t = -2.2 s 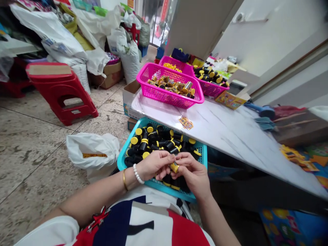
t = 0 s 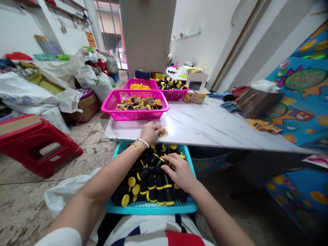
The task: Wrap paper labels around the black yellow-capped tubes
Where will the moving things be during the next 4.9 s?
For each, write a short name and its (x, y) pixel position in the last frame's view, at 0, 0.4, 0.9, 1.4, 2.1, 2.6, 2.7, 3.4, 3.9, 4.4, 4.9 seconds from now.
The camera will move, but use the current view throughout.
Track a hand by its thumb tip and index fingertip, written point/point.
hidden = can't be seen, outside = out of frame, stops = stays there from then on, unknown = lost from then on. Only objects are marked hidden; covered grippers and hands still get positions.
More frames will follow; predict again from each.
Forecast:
colorful label sleeve: hidden (155, 131) (163, 163) (161, 169) (159, 171) (155, 175) (154, 177) (151, 175) (149, 181) (147, 176) (149, 172)
left hand: (162, 130)/(162, 131) (156, 131)/(157, 131) (159, 162)/(156, 154) (149, 162)/(152, 167) (151, 169)/(154, 170) (152, 174)/(152, 178) (152, 175)/(151, 180) (150, 177)/(151, 176) (147, 180)/(146, 183) (145, 175)/(145, 176) (147, 171)/(147, 172)
right hand: (164, 165)/(160, 158) (170, 154)/(167, 152) (165, 157)/(165, 164) (165, 162)/(167, 173) (166, 166)/(169, 178) (159, 173)/(160, 181) (160, 172)/(159, 179) (155, 177)/(155, 182) (161, 174)/(163, 164) (164, 174)/(161, 167) (160, 176)/(159, 168)

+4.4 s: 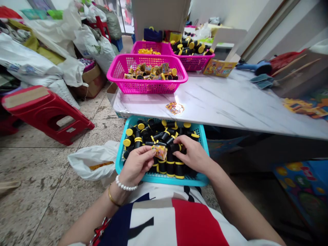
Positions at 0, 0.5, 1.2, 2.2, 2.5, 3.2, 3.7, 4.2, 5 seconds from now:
black yellow-capped tube: (176, 148) (175, 149) (169, 153) (166, 157) (165, 155) (168, 161) (170, 161) (174, 72) hidden
colorful label sleeve: (160, 152) (163, 149) (162, 153) (163, 156) (163, 154) (167, 159) (170, 160) (173, 71) hidden
left hand: (158, 150)/(158, 151) (161, 147)/(160, 148) (165, 150)/(165, 150) (168, 155)/(170, 153) (171, 155)/(171, 153) (167, 155)/(170, 156) (169, 150)/(169, 160) (166, 149)/(171, 149) (166, 150)/(166, 151)
right hand: (177, 151)/(175, 145) (175, 153)/(174, 145) (172, 159)/(169, 143) (176, 163)/(172, 157) (172, 159)/(171, 151) (173, 162)/(172, 159) (173, 162)/(171, 156) (174, 76)/(175, 68) (175, 109)/(173, 109)

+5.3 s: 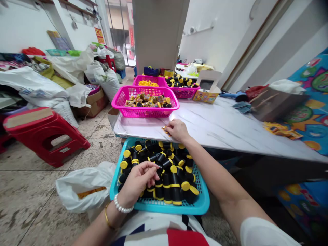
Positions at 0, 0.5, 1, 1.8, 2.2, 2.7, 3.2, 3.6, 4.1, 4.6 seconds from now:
black yellow-capped tube: hidden hidden hidden hidden hidden hidden (163, 166) (168, 162) (159, 173) (158, 176)
colorful label sleeve: (166, 129) (156, 163) (159, 171) (158, 171) (157, 173) (153, 181) (152, 171) (153, 167) (150, 172) (150, 173)
left hand: (158, 167)/(159, 170) (154, 165)/(154, 168) (149, 168)/(151, 171) (149, 169)/(152, 170) (150, 170)/(151, 171) (151, 177)/(151, 181) (149, 171)/(148, 176) (149, 168)/(151, 168) (148, 168)/(150, 172) (148, 169)/(148, 174)
right hand: (166, 128)/(166, 130) (160, 167)/(160, 162) (162, 165)/(166, 178) (163, 167)/(169, 180) (162, 169)/(167, 181) (163, 168)/(165, 177) (165, 170)/(166, 167) (169, 165)/(170, 156) (163, 177)/(162, 170) (161, 180)/(160, 173)

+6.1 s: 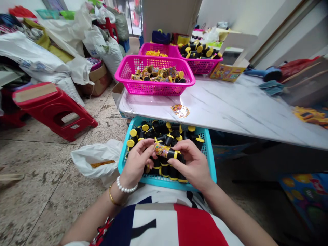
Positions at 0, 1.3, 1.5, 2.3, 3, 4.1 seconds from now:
black yellow-capped tube: (170, 153) (162, 156) (165, 153) (165, 157) (164, 156) (167, 159)
colorful label sleeve: (162, 150) (160, 155) (163, 153) (163, 156) (162, 155) (167, 158)
left hand: (157, 147)/(158, 142) (171, 160)/(169, 152) (171, 159)/(170, 149) (168, 156)/(169, 150) (163, 158)/(163, 153) (168, 150)/(170, 161)
right hand: (171, 158)/(174, 151) (172, 161)/(170, 154) (171, 159)/(172, 150) (170, 161)/(169, 154) (171, 162)/(170, 150) (173, 164)/(170, 160)

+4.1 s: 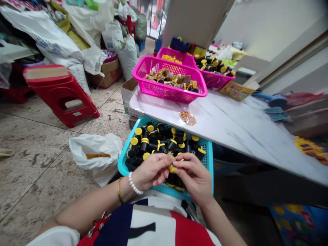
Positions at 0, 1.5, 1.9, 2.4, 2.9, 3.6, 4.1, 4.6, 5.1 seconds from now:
black yellow-capped tube: (172, 164) (193, 85) stops
colorful label sleeve: (171, 163) (195, 84) stops
colorful label sleeve: hidden (171, 153) (176, 156) (173, 157) (171, 160) (170, 160) (171, 161) (168, 159) (169, 153)
left hand: (173, 155)/(172, 166) (171, 149)/(168, 152) (168, 151)/(168, 153) (168, 154)/(170, 155) (167, 155)/(166, 157) (166, 158)/(167, 157) (168, 158)/(165, 158) (167, 155)/(166, 155) (168, 149)/(167, 151)
right hand: (175, 170)/(173, 165) (174, 157)/(174, 149) (180, 150)/(179, 162) (179, 152)/(180, 166) (177, 154)/(179, 167) (176, 155)/(177, 167) (176, 157)/(176, 169) (199, 155)/(197, 152) (199, 160)/(199, 155)

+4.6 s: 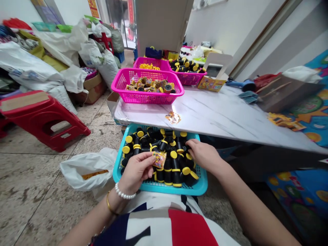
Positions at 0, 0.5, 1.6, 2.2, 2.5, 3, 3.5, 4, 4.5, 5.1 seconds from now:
black yellow-capped tube: (188, 148) (186, 150) (175, 155) (169, 159) (164, 157) (163, 158) (168, 162) (169, 166) (169, 168) (170, 164)
colorful label sleeve: (159, 160) (159, 154) (163, 155) (162, 157) (161, 157) (161, 157) (167, 161) (168, 164) (168, 167) (169, 163)
left hand: (157, 156)/(157, 156) (157, 151)/(157, 153) (160, 152)/(160, 154) (160, 154)/(160, 150) (169, 157)/(169, 153) (170, 163)/(168, 156) (167, 155)/(169, 160) (168, 157)/(166, 165) (166, 155)/(171, 163) (168, 153)/(170, 165)
right hand: (189, 149)/(187, 147) (188, 154)/(187, 149) (174, 158)/(172, 151) (170, 164)/(169, 149) (168, 163)/(167, 153) (171, 165)/(168, 158) (174, 165)/(174, 160) (172, 168)/(171, 163) (173, 169)/(172, 166) (173, 165)/(176, 165)

